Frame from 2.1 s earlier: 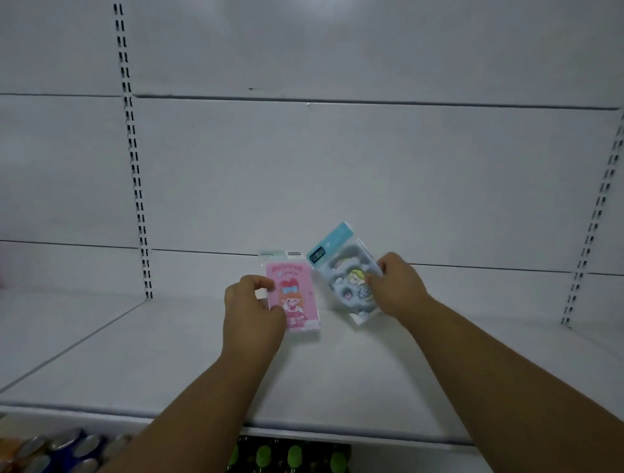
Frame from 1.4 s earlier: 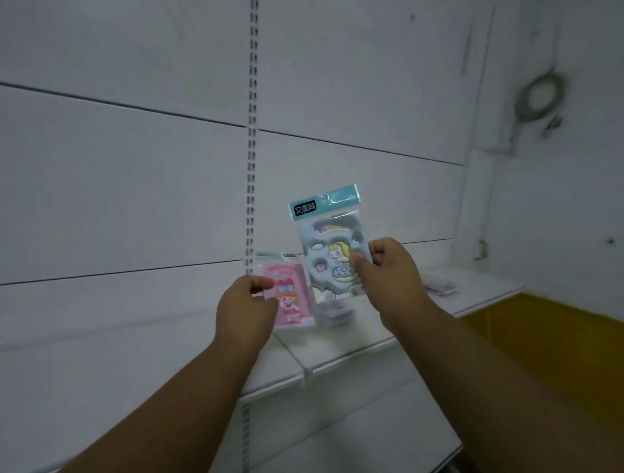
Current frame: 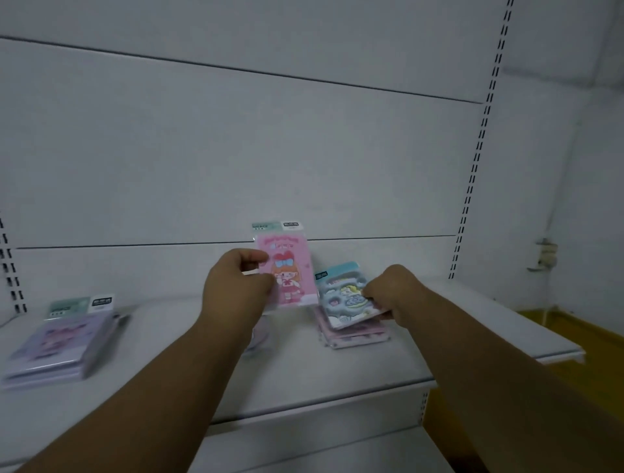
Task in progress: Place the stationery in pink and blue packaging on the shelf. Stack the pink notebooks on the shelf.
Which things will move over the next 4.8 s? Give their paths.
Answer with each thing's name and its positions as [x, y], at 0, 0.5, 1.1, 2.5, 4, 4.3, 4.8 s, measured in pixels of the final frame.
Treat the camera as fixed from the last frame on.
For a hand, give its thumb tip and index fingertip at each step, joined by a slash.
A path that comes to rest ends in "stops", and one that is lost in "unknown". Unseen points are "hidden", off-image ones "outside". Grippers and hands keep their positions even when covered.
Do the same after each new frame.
pink cartoon girl notebook: [286, 266] [264, 273] [29, 305] [60, 321] [40, 331] [40, 322] [39, 339]
blue cartoon stationery pack: [347, 295] [339, 307] stops
stack of pink notebooks: [64, 344] [64, 344] [64, 344] [55, 327] [41, 333] [40, 327] [40, 369]
left hand: [267, 277]/[265, 257] [243, 283]/[239, 267] outside [25, 342]/[41, 311] [4, 371]/[20, 344] [2, 368]/[8, 356] [16, 355]/[26, 358]
right hand: [367, 293]/[369, 290] [298, 231]/[303, 259] [67, 273]/[74, 280] [47, 323]/[67, 312] [44, 369]/[66, 337] [44, 362]/[63, 334] [54, 342]/[70, 364]

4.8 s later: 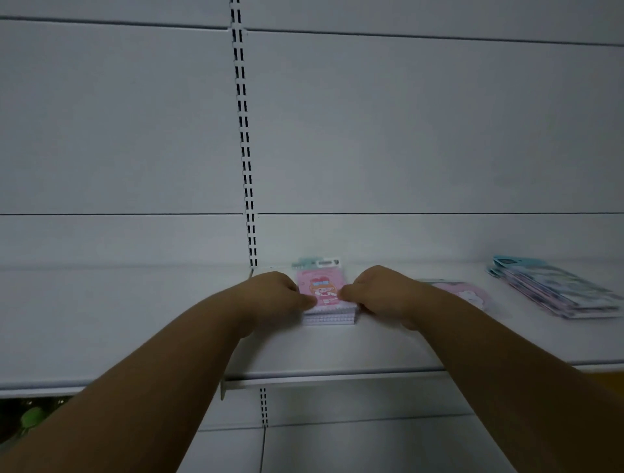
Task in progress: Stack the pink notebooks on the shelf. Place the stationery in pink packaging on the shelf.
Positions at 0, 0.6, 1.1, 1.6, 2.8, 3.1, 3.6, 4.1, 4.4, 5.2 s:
stack of pink notebooks: [328, 308] [326, 306] [324, 307] [326, 307] [325, 307] [325, 307] [326, 308] [327, 307] [327, 308] [317, 301]
left hand: [315, 296]/[308, 300] [311, 301]/[291, 311] [307, 310]/[295, 316] [307, 311]/[291, 319] [302, 293]/[287, 316] [304, 297]/[291, 316] [305, 300]/[291, 315] [296, 266]/[289, 296] [300, 273]/[293, 298] [415, 271]/[403, 271]
right hand: [337, 288]/[351, 307] [348, 295]/[368, 314] [346, 317]/[361, 318] [348, 316]/[360, 321] [357, 295]/[368, 314] [354, 297]/[366, 314] [350, 301]/[364, 314] [346, 262]/[356, 288] [343, 268]/[355, 291] [463, 268]/[469, 277]

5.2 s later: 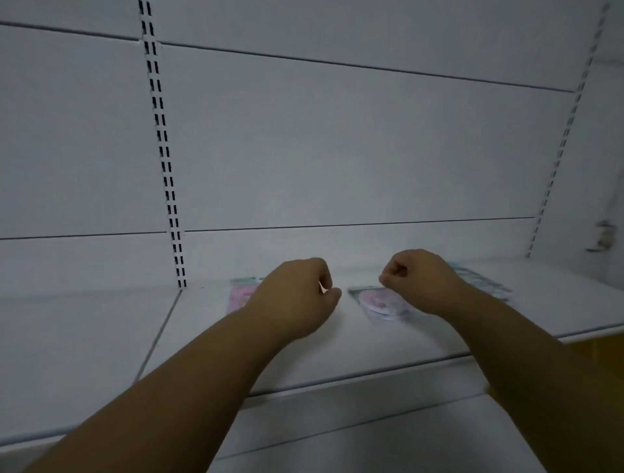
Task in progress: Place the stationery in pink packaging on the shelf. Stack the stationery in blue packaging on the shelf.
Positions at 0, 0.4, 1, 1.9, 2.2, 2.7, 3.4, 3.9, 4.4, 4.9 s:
blue cartoon stationery pack: [481, 280] [481, 280] [481, 280] [481, 280] [481, 280] [481, 280] [481, 280] [470, 269] stops
stack of blue stationery packs: [487, 291] [487, 291] [487, 291] [487, 291] [487, 291] [487, 291] [487, 291] [464, 272] [465, 269] [468, 267]
pink heart-shaped memo pack: [381, 302] [395, 301] [381, 305] [366, 306] [368, 306] [365, 306] [359, 306] stops
left hand: [337, 282]/[327, 282] [382, 300]/[364, 305] [358, 311]/[348, 316] [348, 312]/[345, 310] [347, 314]/[347, 317] [348, 313]/[347, 308] [469, 287]/[456, 284] [476, 290]/[466, 274] [472, 274]/[464, 261] [470, 281]/[472, 274]
right hand: [383, 275]/[390, 282] [421, 299]/[428, 303] [409, 309]/[423, 318] [399, 312]/[394, 309] [402, 311]/[400, 314] [404, 313]/[402, 313] [487, 267]/[492, 270] [479, 280]/[474, 271] [476, 269]/[469, 258] [482, 278]/[473, 265]

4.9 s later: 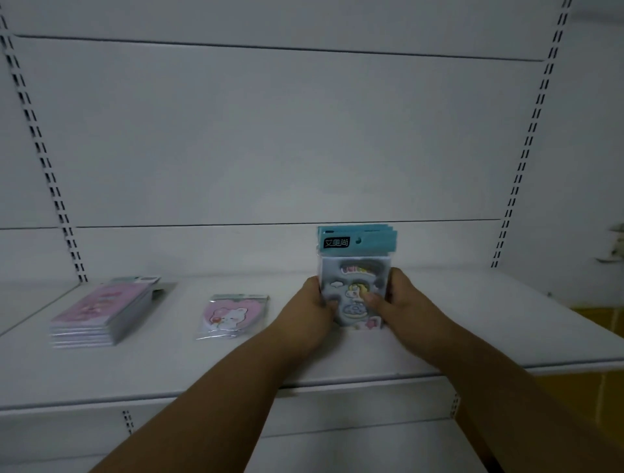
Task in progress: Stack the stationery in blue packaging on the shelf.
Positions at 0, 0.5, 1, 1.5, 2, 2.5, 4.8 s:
blue cartoon stationery pack: [355, 280] [353, 277] [347, 294] stops
stack of blue stationery packs: [358, 278] [353, 280] [350, 316] stops
left hand: [340, 297]/[346, 288] [337, 295]/[329, 285] [331, 290]/[315, 304] [322, 313]/[311, 322] [321, 318]/[308, 321] [325, 313]/[306, 315] [323, 285]/[309, 294]
right hand: [362, 294]/[363, 277] [366, 288]/[364, 289] [357, 288]/[379, 309] [371, 325]/[386, 327] [375, 323]/[386, 327] [372, 317]/[388, 322] [366, 282]/[377, 298]

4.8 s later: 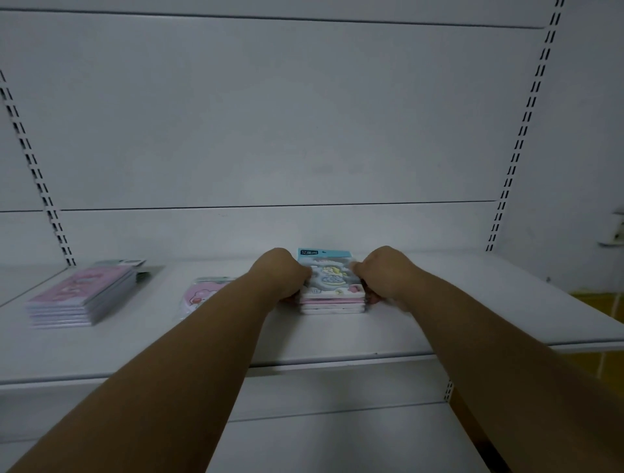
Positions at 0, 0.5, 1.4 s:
left hand: [307, 267]/[293, 276] [310, 274]/[295, 277] [301, 292]/[288, 301]
right hand: [351, 264]/[362, 280] [358, 267]/[369, 284] [362, 297]/[370, 302]

